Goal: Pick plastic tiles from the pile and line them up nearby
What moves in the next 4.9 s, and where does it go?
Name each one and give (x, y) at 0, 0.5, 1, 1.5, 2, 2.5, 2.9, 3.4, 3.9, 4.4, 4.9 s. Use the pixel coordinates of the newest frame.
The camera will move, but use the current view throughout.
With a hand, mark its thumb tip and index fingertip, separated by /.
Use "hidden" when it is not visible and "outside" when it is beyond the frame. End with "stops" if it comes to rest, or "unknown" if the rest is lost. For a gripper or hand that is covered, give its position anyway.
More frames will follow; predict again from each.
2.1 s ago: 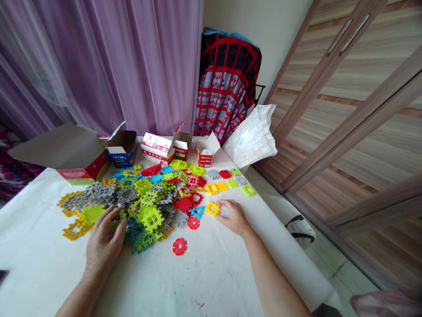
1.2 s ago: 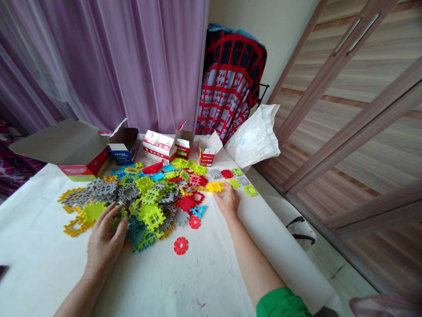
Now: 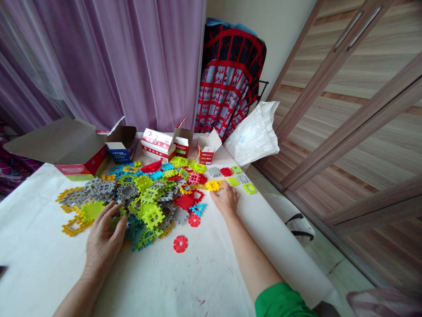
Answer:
right hand: (213, 192)/(220, 182) (211, 190)/(218, 182) (211, 190)/(217, 181) (202, 193)/(199, 194) (197, 198)/(194, 194) (205, 195)/(200, 193) (223, 191)/(219, 186) (221, 188)/(218, 184) (220, 187)/(216, 183) (208, 189)/(216, 181) (209, 188)/(216, 180)

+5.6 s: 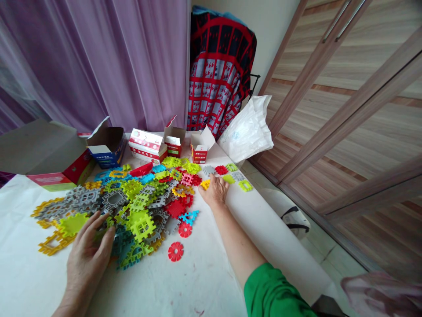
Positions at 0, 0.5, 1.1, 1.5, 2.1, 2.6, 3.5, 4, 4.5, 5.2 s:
small lime green square tile: hidden hidden hidden hidden hidden hidden hidden (186, 216) (193, 213) (216, 205)
left hand: (113, 225)/(110, 215) (114, 225)/(110, 215) (112, 226)/(109, 215) (113, 225)/(109, 216) (112, 226)/(110, 215) (123, 232)/(125, 222) (133, 233)/(134, 222) (130, 232)/(132, 221) stops
right hand: (203, 185)/(209, 177) (201, 185)/(208, 177) (218, 195)/(211, 196) (216, 194)/(209, 194) (218, 195)/(210, 194) (205, 200)/(198, 199) (151, 227)/(151, 221) (189, 205)/(182, 205) (188, 217)/(196, 205) (226, 208)/(223, 196)

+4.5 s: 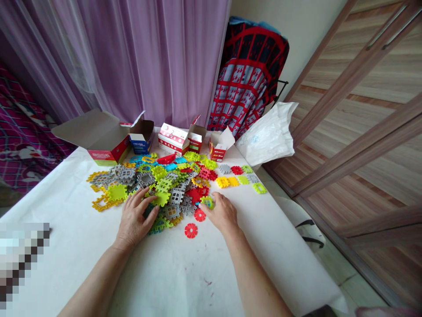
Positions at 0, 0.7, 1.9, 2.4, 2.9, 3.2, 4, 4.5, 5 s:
small lime green square tile: (208, 203) (228, 200) (261, 186) stops
right hand: (203, 205)/(210, 197) (238, 205)/(236, 193) (262, 190)/(278, 184) (260, 190)/(275, 183) stops

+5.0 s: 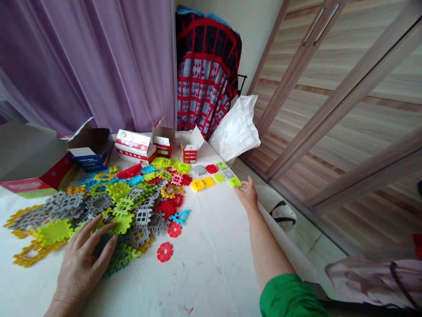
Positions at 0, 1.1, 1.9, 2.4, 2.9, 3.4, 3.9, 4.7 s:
lime green round gear tile: (122, 223) (122, 223) (178, 211) (204, 205) (204, 208) (214, 194) (221, 176) (220, 178)
left hand: (112, 240)/(115, 225) (115, 237)/(116, 227) (95, 236)/(100, 225) (96, 235)/(100, 224) (97, 236)/(100, 225) stops
right hand: (234, 187)/(246, 175) (212, 196)/(209, 193) (129, 226)/(124, 225) (209, 198)/(208, 198) (208, 217)/(204, 205) (215, 200)/(218, 189) (221, 179)/(227, 174) (221, 181)/(225, 174)

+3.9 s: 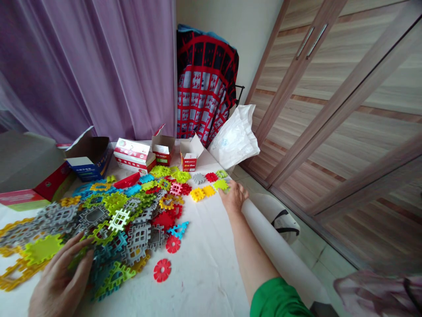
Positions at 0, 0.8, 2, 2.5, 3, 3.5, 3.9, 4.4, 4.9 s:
right hand: (222, 188)/(227, 183) (221, 190)/(225, 182) (221, 191)/(224, 183) (222, 189)/(223, 183) (216, 203)/(214, 195) (216, 211)/(212, 203) (214, 211)/(210, 203) (214, 211)/(210, 203) (214, 214)/(211, 206)

